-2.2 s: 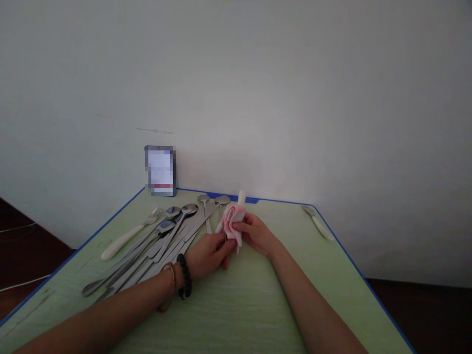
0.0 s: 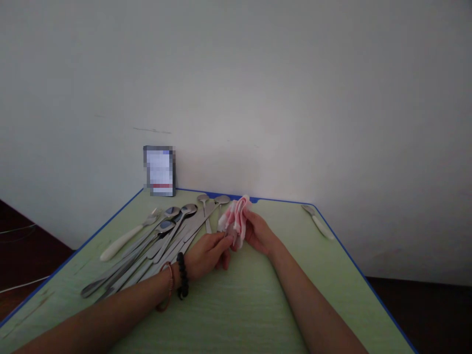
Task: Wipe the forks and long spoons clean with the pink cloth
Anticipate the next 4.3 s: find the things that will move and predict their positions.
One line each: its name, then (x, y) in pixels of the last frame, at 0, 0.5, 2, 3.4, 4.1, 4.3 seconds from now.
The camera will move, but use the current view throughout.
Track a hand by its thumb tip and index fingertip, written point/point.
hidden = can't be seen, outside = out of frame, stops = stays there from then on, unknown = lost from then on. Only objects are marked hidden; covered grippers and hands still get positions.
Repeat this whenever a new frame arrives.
right hand: (242, 207)/(235, 214) (230, 226)/(229, 220) (230, 224)/(229, 216) (234, 222)/(232, 220) (238, 223)/(235, 217) (240, 220)/(236, 214)

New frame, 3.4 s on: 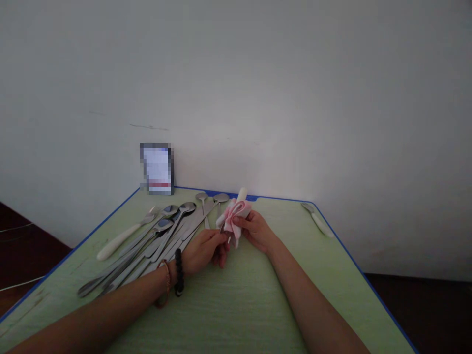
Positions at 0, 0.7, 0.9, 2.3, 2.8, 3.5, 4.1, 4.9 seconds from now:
pink and white cloth: (235, 216) (237, 215) (237, 214) (232, 217) (243, 210) (234, 215) (254, 207) (249, 207)
white-handled fork: (235, 215) (236, 216) (236, 216) (232, 214) (235, 219) (231, 216) (240, 224) (231, 216)
left hand: (230, 235)/(228, 249) (231, 228)/(227, 248) (229, 224)/(226, 245) (231, 230)/(228, 247) (231, 234)/(224, 254) (231, 230)/(227, 249) (233, 235)/(226, 258) (223, 219)/(224, 221)
right hand: (233, 219)/(231, 217) (236, 220)/(233, 214) (239, 217)/(234, 211) (227, 218)/(226, 218) (244, 201)/(238, 206) (228, 221)/(230, 212) (253, 198)/(250, 200) (251, 199)/(244, 201)

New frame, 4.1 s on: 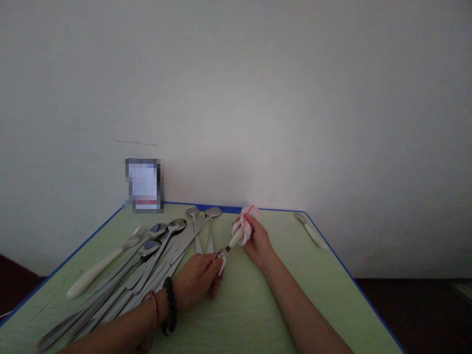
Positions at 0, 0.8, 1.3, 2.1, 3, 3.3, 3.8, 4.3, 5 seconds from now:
pink and white cloth: (246, 221) (242, 222) (236, 226) (238, 226) (229, 231) (229, 230) (233, 225) (230, 228) (231, 228)
white-handled fork: (233, 242) (223, 233) (213, 238) (208, 246) (215, 247) (213, 246) (217, 246) stops
left hand: (225, 255)/(219, 281) (215, 238)/(216, 238) (221, 241)/(221, 235) (211, 232)/(216, 244) (221, 244)/(225, 254) (222, 244)/(225, 255) (222, 247)/(228, 253) (222, 248)/(228, 257) (223, 249)/(227, 258)
right hand: (245, 212)/(242, 215) (243, 214)/(236, 216) (237, 218)/(230, 227) (248, 216)/(240, 210) (235, 231)/(228, 217) (230, 239)/(228, 217) (242, 214)/(228, 218) (234, 223)/(227, 226) (238, 226)/(231, 227)

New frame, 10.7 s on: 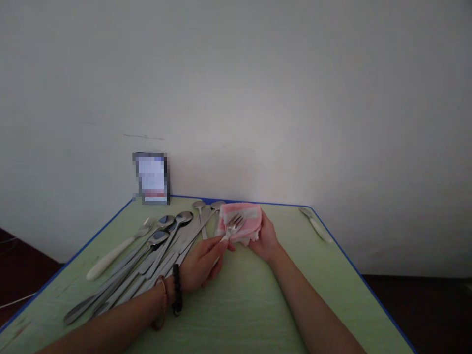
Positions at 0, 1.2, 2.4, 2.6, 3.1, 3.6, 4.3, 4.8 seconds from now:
pink and white cloth: (240, 221) (240, 217) (243, 212) (241, 211) (242, 214) (237, 217) stops
white-handled fork: (225, 240) (237, 243) (235, 229) (235, 228) (238, 229) (237, 229) (237, 233) (238, 235)
left hand: (229, 238)/(234, 247) (240, 263)/(232, 275) (231, 245)/(232, 254) (231, 243)/(233, 238) (232, 248)/(236, 231) (236, 263)/(241, 236) (236, 266)/(245, 261) (239, 271)/(245, 270)
right hand: (255, 204)/(235, 212) (244, 207)/(240, 209) (254, 201)/(240, 201) (254, 204)/(237, 204) (252, 205)/(238, 205) (246, 207)/(234, 211) (239, 214)/(233, 214) (237, 217)/(232, 215)

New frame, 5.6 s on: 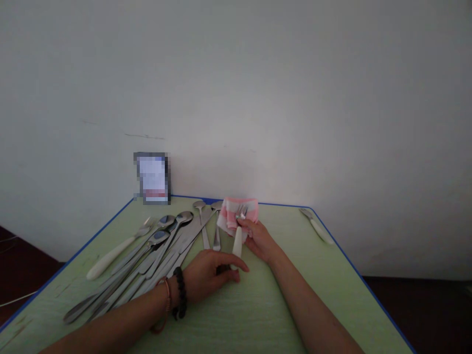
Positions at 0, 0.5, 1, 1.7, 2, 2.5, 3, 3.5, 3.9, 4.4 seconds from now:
left hand: (240, 273)/(247, 271) (240, 274)/(245, 270) (239, 274)/(246, 271) (239, 273)/(246, 271) (239, 273)/(246, 271) (239, 274)/(245, 271) (240, 274)/(246, 272) (239, 269)/(247, 267) (239, 264)/(246, 261) (236, 260)/(246, 254)
right hand: (237, 219)/(233, 215) (236, 219)/(232, 215) (237, 219)/(232, 215) (236, 219)/(233, 216) (237, 219)/(233, 216) (236, 218)/(232, 215) (239, 223)/(235, 218) (244, 209)/(238, 211) (256, 204)/(244, 203) (246, 209)/(239, 216)

